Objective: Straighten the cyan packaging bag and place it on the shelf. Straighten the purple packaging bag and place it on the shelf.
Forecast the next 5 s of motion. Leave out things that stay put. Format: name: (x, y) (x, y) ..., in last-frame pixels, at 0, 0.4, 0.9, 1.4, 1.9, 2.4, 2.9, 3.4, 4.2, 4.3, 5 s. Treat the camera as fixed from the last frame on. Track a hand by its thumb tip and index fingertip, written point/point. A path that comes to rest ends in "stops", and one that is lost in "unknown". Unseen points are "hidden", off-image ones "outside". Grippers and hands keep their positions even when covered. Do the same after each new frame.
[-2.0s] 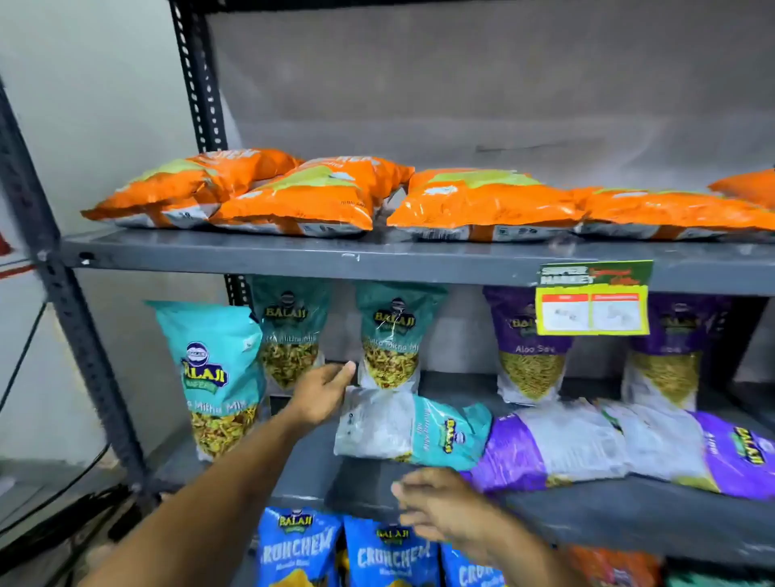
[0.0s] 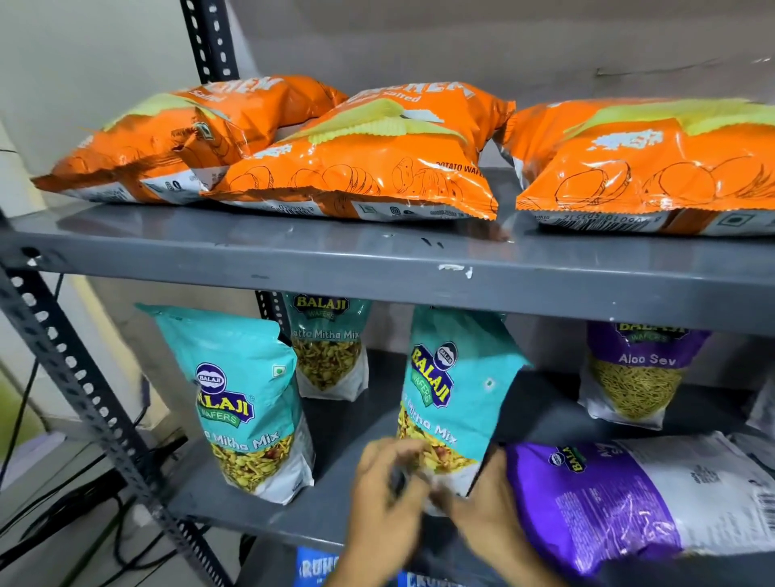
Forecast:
cyan Balaji snack bag: (454, 399) (447, 402) (432, 418) (424, 428) stops
purple Aloo Sev bag: (642, 502) (642, 502) (642, 502) (600, 507) (661, 433) (668, 445) (607, 426) stops
purple Aloo Sev bag: outside outside outside outside outside outside outside outside outside outside (746, 434)
left hand: (432, 473)/(435, 447) (395, 416)/(410, 411) (374, 450)/(385, 429) (644, 578)/outside (618, 402)/(626, 391) (618, 409)/(635, 409) (612, 469)/(553, 416) (754, 552)/(702, 517) outside outside outside
right hand: (433, 548)/(439, 493) (439, 502)/(457, 437) (430, 528)/(451, 460) (590, 450)/(594, 451) (728, 403)/(723, 416) (658, 540)/(686, 489) (627, 506)/(625, 462) (742, 572)/(733, 551) outside outside outside

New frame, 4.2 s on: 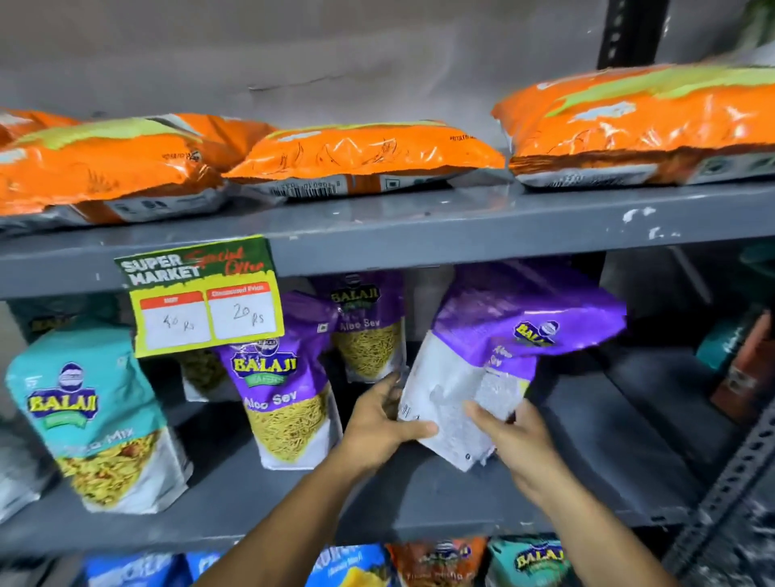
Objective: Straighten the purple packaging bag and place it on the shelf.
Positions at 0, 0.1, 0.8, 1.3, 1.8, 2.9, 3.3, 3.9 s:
purple Aloo Sev bag: (279, 381) (279, 381) (279, 381) (279, 381) (279, 381) (279, 381) (279, 381) (357, 384)
purple Aloo Sev bag: (499, 357) (481, 352) (432, 367) (426, 362) (473, 360) (551, 370) stops
left hand: (436, 434)/(421, 386) (436, 435)/(422, 389) (430, 356)/(417, 354) (413, 395)/(400, 362) (469, 401)/(454, 381) (528, 332)/(525, 314) (262, 421)/(256, 427) (311, 370)/(352, 369)
right hand: (464, 410)/(469, 391) (461, 402)/(469, 378) (392, 488)/(449, 423) (437, 428)/(457, 367) (471, 440)/(503, 382) (557, 462)/(568, 405) (409, 480)/(421, 432) (366, 465)/(399, 411)

